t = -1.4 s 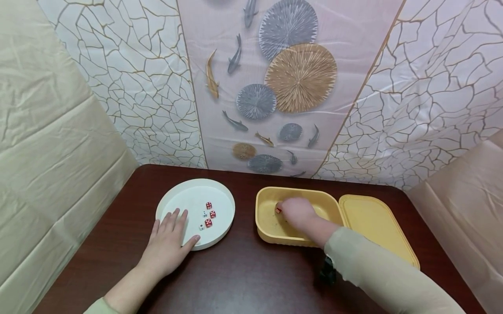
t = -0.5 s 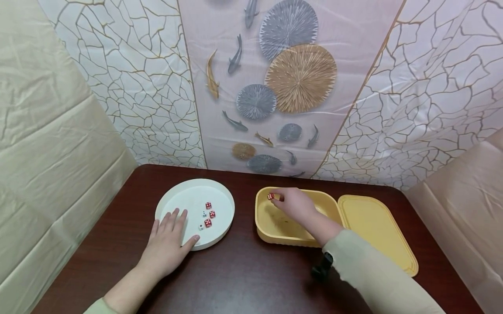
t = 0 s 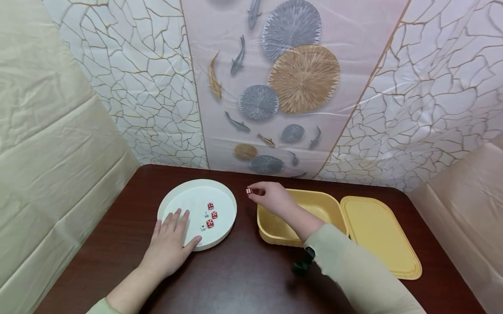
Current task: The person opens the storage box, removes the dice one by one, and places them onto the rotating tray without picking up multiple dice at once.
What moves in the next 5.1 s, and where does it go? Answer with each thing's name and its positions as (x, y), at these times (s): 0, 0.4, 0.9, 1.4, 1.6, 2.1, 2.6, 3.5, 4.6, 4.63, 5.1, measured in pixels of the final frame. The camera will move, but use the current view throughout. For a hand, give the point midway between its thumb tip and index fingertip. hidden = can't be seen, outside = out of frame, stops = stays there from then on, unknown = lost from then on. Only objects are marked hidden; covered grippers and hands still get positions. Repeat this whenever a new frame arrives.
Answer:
red die with white pips: (248, 191) (220, 188) (208, 192) (206, 194) (206, 194) (207, 196) stops
right hand: (253, 192) (225, 190) (213, 194) (212, 195) (213, 196) (216, 196) (217, 196) (222, 184) (299, 196) (299, 196) (299, 202)

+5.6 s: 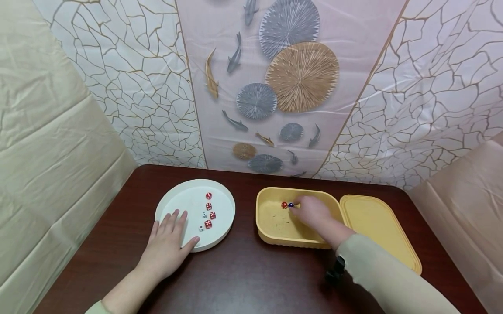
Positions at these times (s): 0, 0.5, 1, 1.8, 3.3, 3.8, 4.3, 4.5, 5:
small blue die: (291, 205) (291, 204) (291, 205) (292, 200) (230, 188) (206, 198) (199, 202) stops
right hand: (297, 206) (295, 205) (296, 206) (296, 199) (236, 190) (213, 199) (206, 202) stops

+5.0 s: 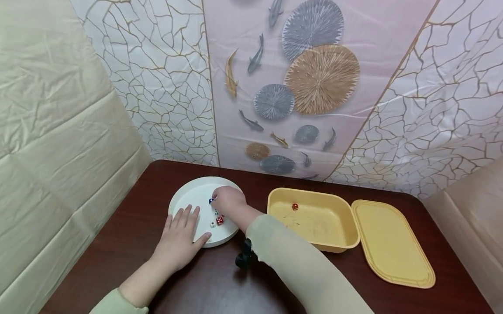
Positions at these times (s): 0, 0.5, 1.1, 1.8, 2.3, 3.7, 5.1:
right hand: (219, 200) (224, 192) (261, 188) (306, 202) (305, 205) (302, 208) (297, 201)

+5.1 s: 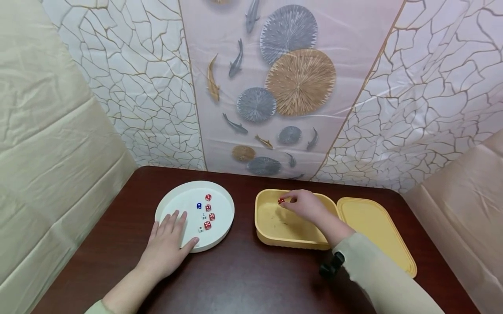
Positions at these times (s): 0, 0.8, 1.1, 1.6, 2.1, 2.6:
small translucent dark red die: (281, 201) (232, 192) (215, 192) (201, 204) (195, 215) (195, 216)
right hand: (284, 201) (237, 193) (220, 194) (206, 205) (201, 216) (200, 216)

